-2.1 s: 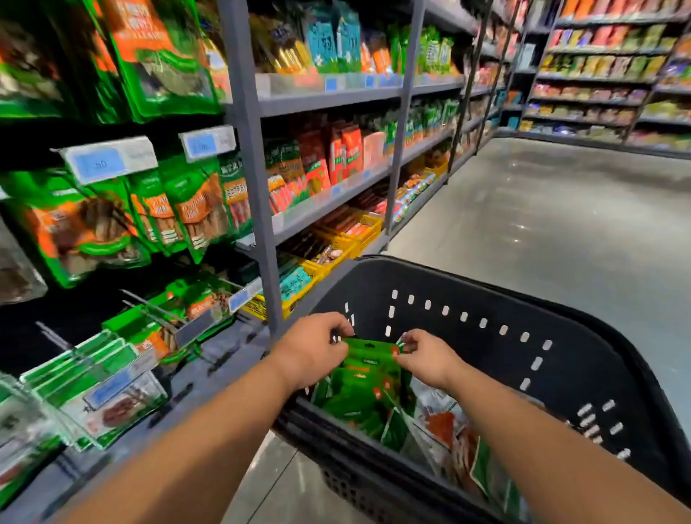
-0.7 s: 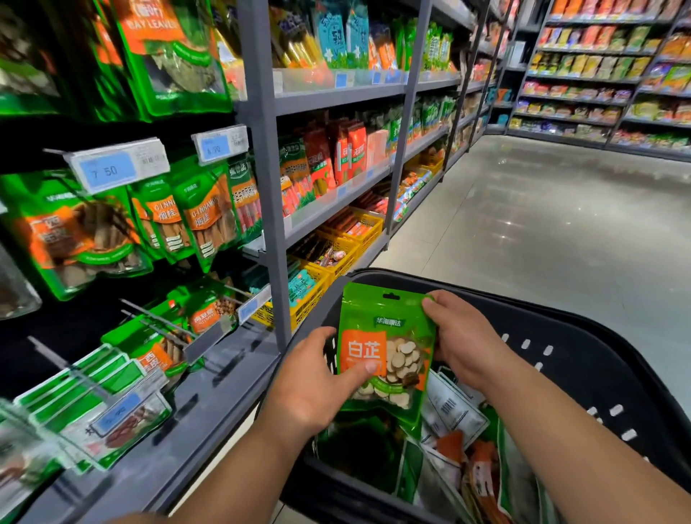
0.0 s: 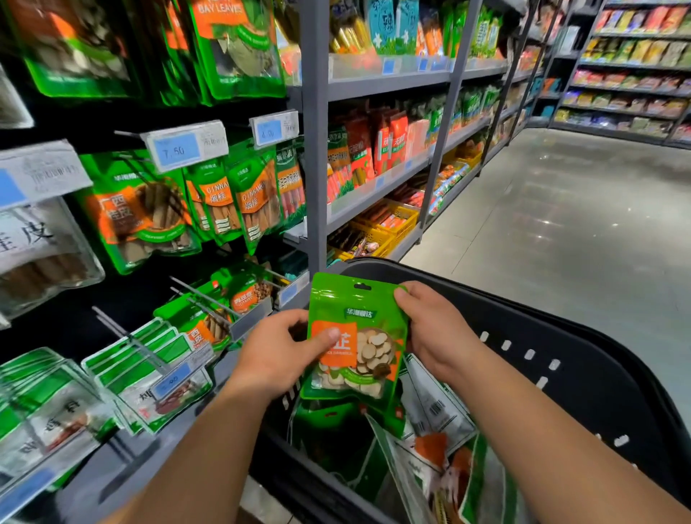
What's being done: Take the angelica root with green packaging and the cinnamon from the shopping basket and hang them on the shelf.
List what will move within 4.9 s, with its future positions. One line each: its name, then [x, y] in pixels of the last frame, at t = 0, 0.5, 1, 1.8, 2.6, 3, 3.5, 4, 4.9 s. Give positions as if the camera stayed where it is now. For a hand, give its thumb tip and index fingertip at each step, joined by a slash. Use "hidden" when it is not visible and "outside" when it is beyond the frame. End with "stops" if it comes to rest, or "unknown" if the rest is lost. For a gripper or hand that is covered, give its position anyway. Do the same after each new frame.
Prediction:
green angelica root packet: [355, 340] [328, 324] [326, 315] [315, 314] hidden hidden hidden hidden hidden
green cinnamon packet: hidden [371, 390] [375, 380] [429, 354] [348, 342] [303, 305] [280, 294] [270, 281] outside
green angelica root packet: hidden [333, 403] [333, 403] [333, 403] [333, 403] [333, 403] [345, 402] [373, 340] hidden
left hand: [337, 330]/[329, 327] [316, 320]/[317, 317] [311, 315]/[314, 310] [298, 298]/[306, 311] [358, 357]/[333, 316] [313, 315]/[283, 295] [292, 304]/[262, 291] [291, 291]/[257, 279] outside
right hand: [393, 291]/[383, 299] [395, 308]/[384, 325] [399, 366]/[405, 383] [471, 279]/[473, 292] [395, 257]/[389, 268] [395, 274]/[392, 290] [367, 396]/[384, 405] [401, 318]/[392, 326] [282, 177]/[255, 183]

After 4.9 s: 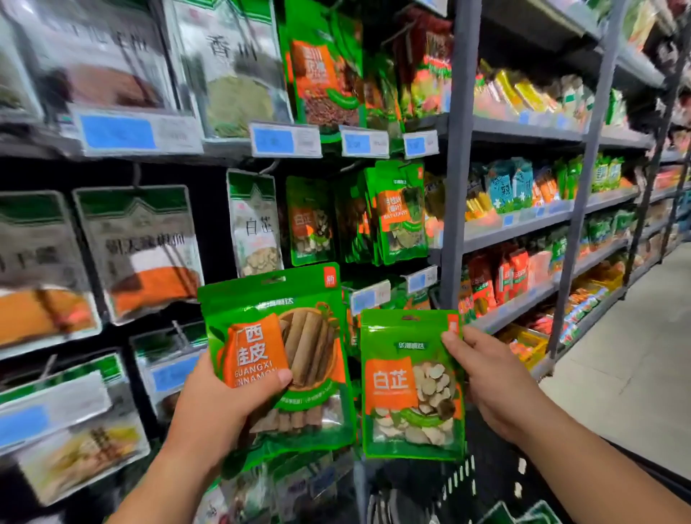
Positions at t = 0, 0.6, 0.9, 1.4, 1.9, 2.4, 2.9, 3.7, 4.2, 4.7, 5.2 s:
green angelica root packet: hidden hidden hidden hidden hidden hidden hidden [275, 329] [279, 333] [285, 316] [286, 319]
green cinnamon packet: [281, 365] [259, 242] [271, 228] [276, 229] [272, 235] [284, 245] [318, 270] [426, 331] [401, 381] [381, 370] [379, 369]
green angelica root packet: [412, 384] [363, 256] [367, 219] [369, 220] [353, 222] [331, 217] stops
left hand: [294, 383]/[260, 352] [266, 257]/[235, 236] [286, 240]/[249, 217] [286, 243]/[253, 220] [280, 244]/[248, 228] [296, 250]/[265, 234] [330, 279]/[304, 253] [297, 330]/[270, 320] [292, 336]/[276, 329] [295, 317]/[280, 307] [300, 325]/[284, 315]
right hand: [444, 335]/[425, 337] [381, 213]/[368, 218] [385, 184]/[373, 189] [379, 176]/[376, 181] [360, 190]/[365, 194] [364, 186]/[364, 207] [341, 239]/[333, 241] [444, 304]/[437, 300] [411, 348]/[404, 347] [388, 337]/[380, 339] [386, 333]/[378, 335]

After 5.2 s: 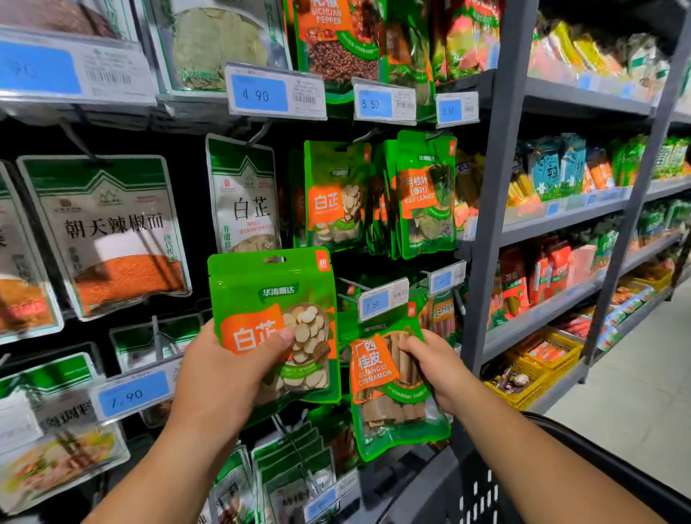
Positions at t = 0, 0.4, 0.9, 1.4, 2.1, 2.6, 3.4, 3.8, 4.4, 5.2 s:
green angelica root packet: [274, 326] [281, 333] [283, 335] [280, 336] [283, 338] [340, 363] [439, 402] [424, 390] [415, 391] [386, 299]
green cinnamon packet: [391, 380] [387, 384] [394, 378] [399, 374] [380, 363] [369, 357] [351, 347] [347, 344] [340, 339] hidden
left hand: [291, 335]/[272, 321] [296, 345]/[277, 329] [290, 343]/[271, 330] [282, 344]/[265, 329] [281, 346]/[265, 333] [335, 375]/[324, 361] [360, 355]/[332, 345] [369, 343]/[344, 344] [344, 341]/[320, 340] [365, 276]/[340, 219]
right hand: [400, 339]/[391, 340] [388, 344]/[380, 341] [398, 339]/[390, 338] [405, 336]/[401, 339] [376, 331]/[381, 329] [388, 333]/[378, 340] [450, 383]/[442, 366] [431, 366]/[426, 351] [424, 368]/[419, 353] [401, 254]/[421, 215]

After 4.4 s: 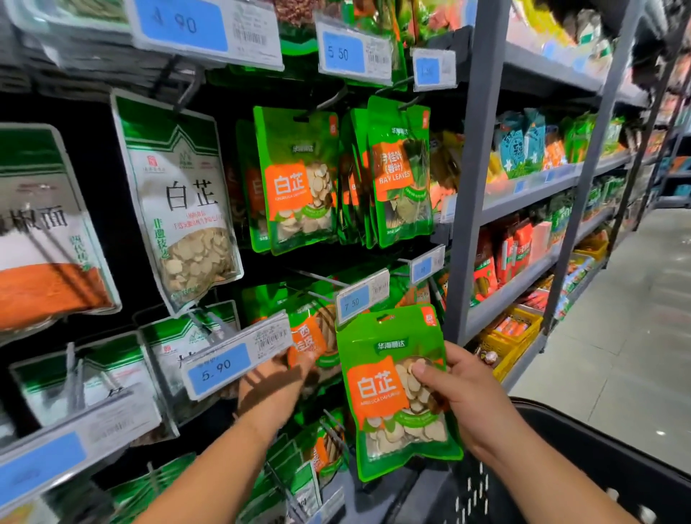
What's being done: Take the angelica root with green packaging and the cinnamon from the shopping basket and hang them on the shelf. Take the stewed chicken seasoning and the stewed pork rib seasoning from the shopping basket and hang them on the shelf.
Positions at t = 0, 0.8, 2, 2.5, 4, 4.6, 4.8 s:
green angelica root packet: [398, 389] [363, 294] [342, 210] [334, 207] [298, 195] stops
green cinnamon packet: [313, 340] hidden hidden hidden [297, 327] stops
left hand: [320, 346]/[291, 346] [346, 273]/[310, 204] [325, 171]/[297, 86] [323, 171]/[295, 91] [472, 356]/[454, 311] outside/[530, 516] outside
right hand: [413, 369]/[406, 353] [384, 243]/[405, 195] [370, 142]/[387, 93] [367, 144]/[382, 97] [570, 398]/[548, 341] outside outside

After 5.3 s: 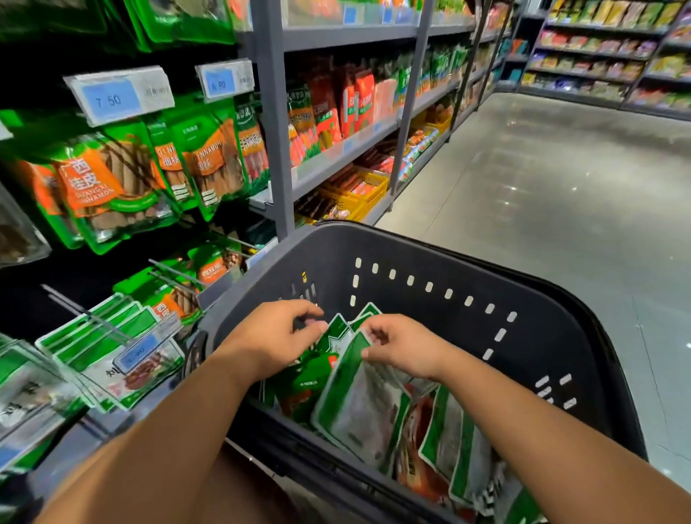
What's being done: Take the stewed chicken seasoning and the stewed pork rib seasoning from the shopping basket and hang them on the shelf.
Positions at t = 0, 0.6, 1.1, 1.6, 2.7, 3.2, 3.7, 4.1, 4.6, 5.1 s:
green-white stewed chicken seasoning packet: [362, 400] [357, 315] [354, 275] [336, 294] [285, 283] [282, 275] [317, 291] [306, 296] [289, 288] [254, 296]
green-white stewed chicken seasoning packet: hidden [357, 421] [357, 421] [357, 421] [339, 387] [368, 292] [360, 302] [354, 310] [341, 294] [299, 287]
left hand: [323, 322]/[323, 314] [322, 305]/[306, 269] [353, 327]/[351, 261] [308, 300]/[321, 286] [280, 284]/[276, 274] [280, 277]/[274, 264] [318, 292]/[326, 272] [318, 305]/[319, 282] [312, 295]/[313, 277] [307, 302]/[296, 278]
right hand: [365, 355]/[373, 349] [397, 282]/[390, 275] [366, 280]/[354, 267] [365, 294]/[380, 276] [357, 341]/[362, 345] [399, 266]/[392, 268] [362, 272]/[349, 265] [346, 288]/[343, 264] [359, 280]/[355, 276] [363, 293]/[356, 306]

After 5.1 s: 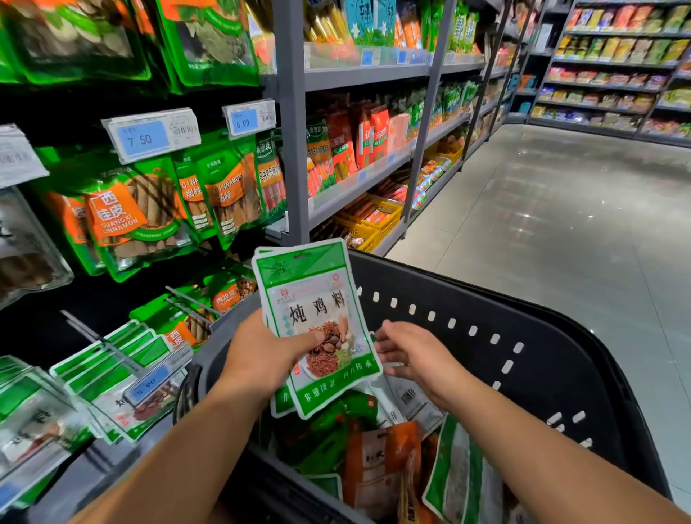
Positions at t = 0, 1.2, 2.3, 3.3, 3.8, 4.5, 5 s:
green-white stewed chicken seasoning packet: [270, 330] [263, 322] [276, 329] [89, 272] outside hidden hidden
green-white stewed chicken seasoning packet: [318, 326] [303, 326] [331, 338] [129, 267] hidden hidden hidden
orange pork rib seasoning packet: [381, 470] [390, 349] [393, 348] [315, 252] outside hidden hidden
left hand: [323, 337]/[313, 311] [309, 333]/[296, 315] [324, 350]/[321, 314] [204, 280]/[183, 250] outside unknown
right hand: [379, 326]/[373, 339] [409, 314]/[404, 320] [386, 320]/[395, 327] [359, 232]/[355, 233] [184, 158]/[175, 157] outside unknown

